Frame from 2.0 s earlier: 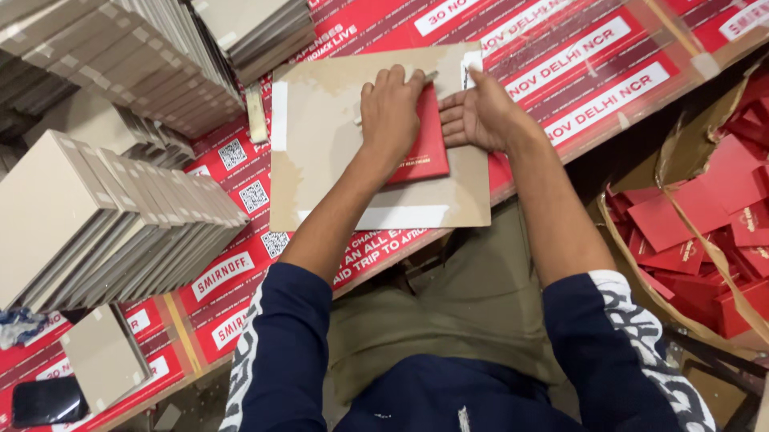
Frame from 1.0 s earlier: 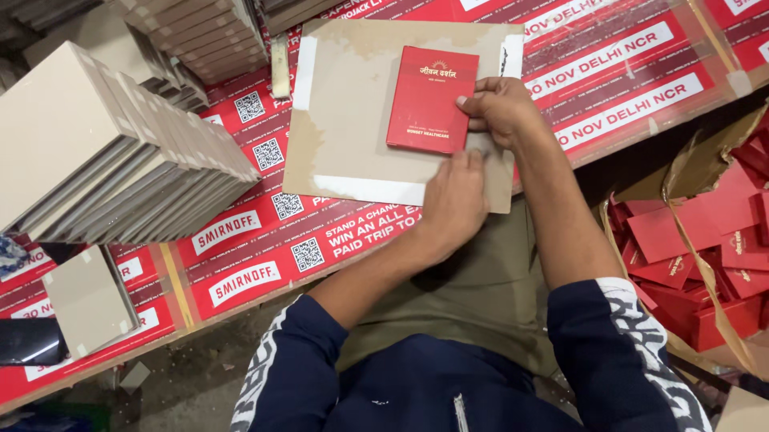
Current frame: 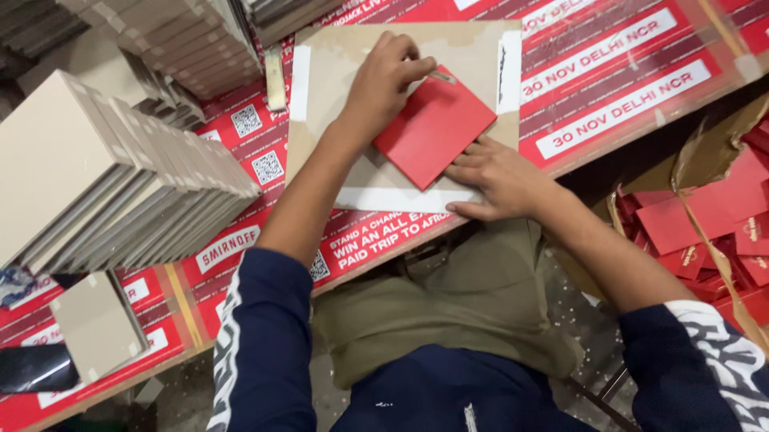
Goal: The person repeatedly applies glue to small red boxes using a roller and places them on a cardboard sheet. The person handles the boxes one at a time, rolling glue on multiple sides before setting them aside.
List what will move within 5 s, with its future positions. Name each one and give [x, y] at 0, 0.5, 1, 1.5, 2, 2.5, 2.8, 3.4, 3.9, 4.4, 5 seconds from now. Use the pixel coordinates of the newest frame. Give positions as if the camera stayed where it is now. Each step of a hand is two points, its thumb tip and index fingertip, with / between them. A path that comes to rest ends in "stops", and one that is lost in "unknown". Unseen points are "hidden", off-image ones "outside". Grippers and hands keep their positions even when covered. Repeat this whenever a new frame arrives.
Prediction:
flat grey hand tool: [430, 72] [377, 138] [372, 114] [375, 127] [458, 57] [486, 104] [428, 147] [351, 145] [502, 184] [463, 99] [415, 55]
small red box with gold lettering: [434, 127] [434, 120] [425, 114] [426, 116] [431, 113] [434, 117] [441, 111] [459, 102] [473, 103] [434, 106] [452, 142]
left hand: [409, 78]/[433, 65] [373, 150]/[385, 134] [365, 131]/[372, 109] [373, 152]/[378, 126] [452, 82]/[456, 68] [479, 120]/[493, 109] [413, 157]/[435, 142] [350, 159]/[348, 137] [459, 209]/[480, 152] [428, 154]/[449, 99] [397, 81]/[406, 52]
right hand: [453, 207]/[444, 171] [449, 189]/[443, 162] [420, 197]/[426, 158] [422, 201]/[426, 161] [428, 205]/[432, 159] [432, 208]/[439, 157] [432, 212]/[435, 155] [463, 157]/[474, 138] [474, 148]/[476, 138] [455, 164]/[457, 165] [472, 146]/[456, 147]

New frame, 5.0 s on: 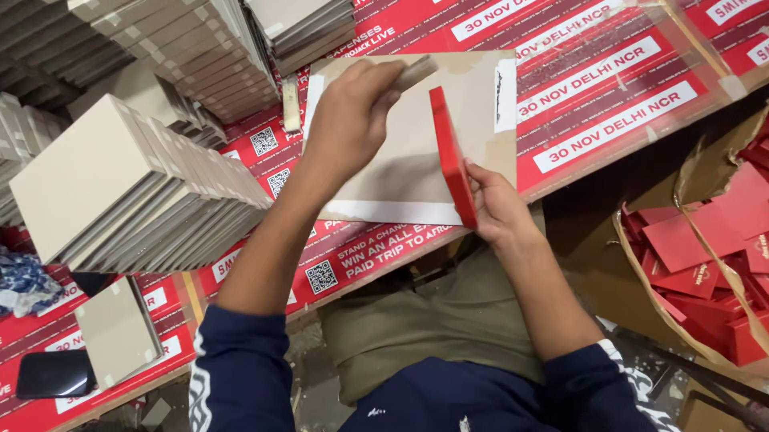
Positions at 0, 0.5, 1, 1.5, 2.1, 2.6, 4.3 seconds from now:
flat grey hand tool: [411, 74] [416, 82] [396, 56] [487, 158] [348, 73] [434, 89] outside
small red box with gold lettering: [452, 156] [429, 163] [427, 132] [417, 125] [425, 129] [448, 141] hidden
left hand: [396, 97]/[403, 72] [428, 106]/[420, 99] [399, 74]/[384, 52] [449, 196]/[476, 143] [343, 82]/[348, 61] [416, 110]/[424, 71] [490, 17]/outside
right hand: [470, 160]/[455, 161] [429, 223]/[439, 132] [432, 161]/[440, 136] [436, 171]/[438, 146] [434, 161]/[446, 139] [443, 151]/[468, 131] [659, 103]/[683, 97]

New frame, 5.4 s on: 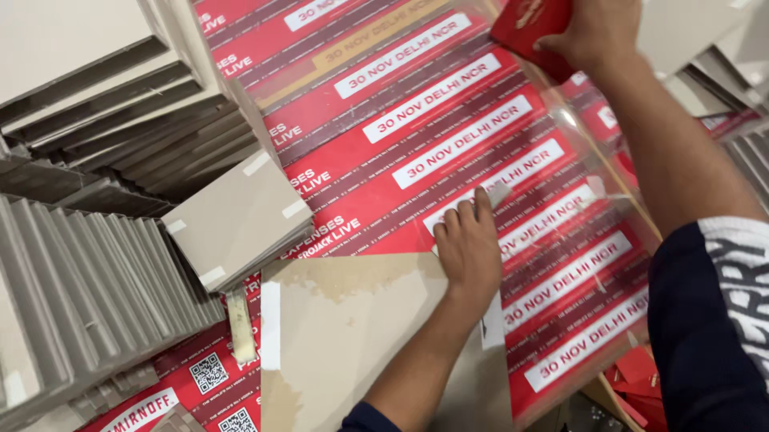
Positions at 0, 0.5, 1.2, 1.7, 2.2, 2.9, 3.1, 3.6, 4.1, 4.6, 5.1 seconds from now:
flat grey hand tool: [483, 200] [471, 199] [446, 409] [417, 357] [511, 348] [464, 402] [465, 388] [469, 355] outside [392, 388] outside
small red box with gold lettering: [536, 29] [558, 337] [470, 398] [468, 390] [473, 394] [457, 312] [456, 314] [435, 365] [434, 358] [446, 379] [444, 377]
left hand: [480, 221]/[476, 189] [460, 241]/[449, 207] [423, 415]/[446, 401] [411, 390]/[413, 368] [488, 374]/[502, 348] [446, 429]/[454, 392] [452, 414]/[460, 387] [466, 362]/[477, 346] outside [365, 403]/[387, 385] outside
right hand: [539, 45]/[565, 1] [605, 366]/[609, 325] [484, 381]/[487, 369] [494, 390]/[489, 373] [509, 370]/[494, 356] [480, 333]/[481, 314] [480, 335]/[476, 318] [538, 311]/[456, 339] [516, 326]/[461, 332] outside/[436, 418] outside/[438, 422]

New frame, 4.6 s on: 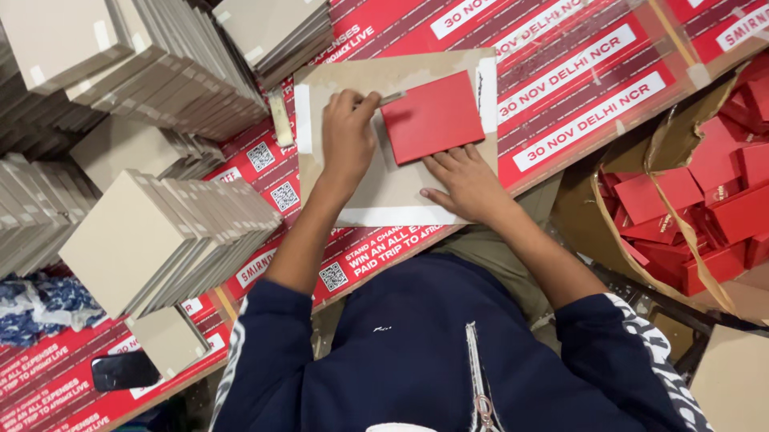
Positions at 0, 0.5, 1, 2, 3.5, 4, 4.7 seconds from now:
flat grey hand tool: [384, 101] [413, 177] [419, 80] [491, 128] [459, 87] [460, 181] [396, 133]
small red box with gold lettering: [433, 118] [431, 117] [440, 118] [438, 132] [435, 136] [433, 127] [431, 133]
left hand: [365, 115]/[380, 95] [397, 184]/[410, 167] [425, 94]/[414, 80] [474, 147]/[478, 129] [442, 99]/[454, 83] [450, 184]/[465, 177] [391, 148]/[394, 134]
right hand: [422, 192]/[424, 152] [419, 192]/[426, 157] [414, 196]/[424, 158] [488, 150]/[514, 155] [511, 107]/[473, 129] [530, 96]/[474, 131] [465, 140]/[467, 124]

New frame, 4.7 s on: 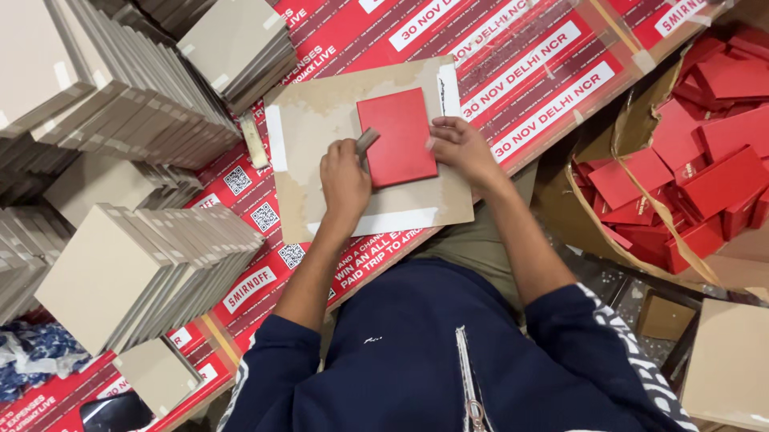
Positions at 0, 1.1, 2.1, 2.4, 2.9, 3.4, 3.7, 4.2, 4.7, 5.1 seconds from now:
flat grey hand tool: [364, 142] [378, 107] [427, 165] [354, 91] [449, 204] [353, 93] [333, 87] [382, 122] [465, 186] [416, 166]
small red box with gold lettering: [398, 138] [404, 156] [400, 142] [401, 146] [401, 143] [400, 142] [415, 149] [417, 151] [417, 148] [407, 124]
left hand: [361, 156]/[362, 142] [363, 128]/[371, 101] [409, 181]/[425, 150] [348, 107]/[356, 81] [431, 226]/[460, 195] [346, 112]/[349, 83] [333, 113]/[326, 80] [367, 137]/[374, 113] [436, 213]/[464, 175] [392, 204]/[406, 161]
right hand: [430, 141]/[432, 127] [407, 176]/[415, 154] [416, 174]/[417, 167] [410, 172]/[415, 150] [413, 175]/[419, 153] [411, 171]/[419, 154] [421, 166]/[438, 148] [413, 167]/[437, 158] [415, 175]/[432, 160] [421, 159]/[455, 138]

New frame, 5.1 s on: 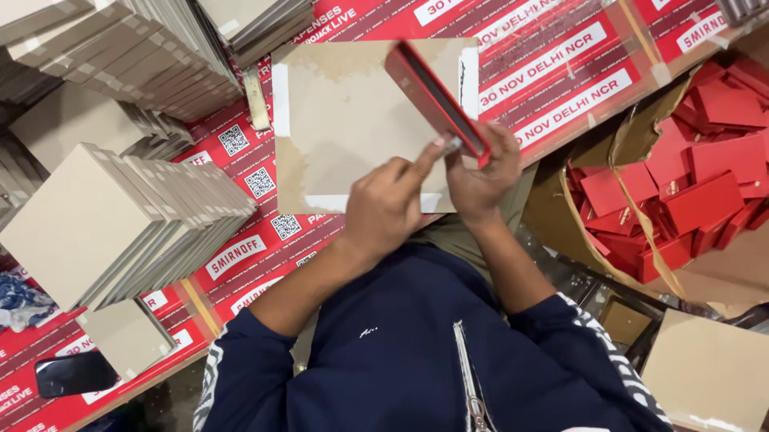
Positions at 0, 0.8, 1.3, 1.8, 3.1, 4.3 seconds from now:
flat grey hand tool: [447, 146] [360, 45] [464, 136] [304, 41] [354, 44] [393, 168]
small red box with gold lettering: [436, 102] [385, 85] [377, 80] [396, 78] hidden hidden
small red box with gold lettering: hidden hidden hidden hidden outside [415, 126]
left hand: [413, 184]/[439, 140] [359, 63]/[344, 16] [432, 169]/[462, 127] [298, 58]/[295, 16] [345, 69]/[350, 28] [378, 172]/[390, 163]
right hand: [444, 142]/[485, 123] [397, 107]/[408, 85] [383, 108]/[403, 98] [408, 111]/[425, 102] outside [430, 117]/[440, 113]

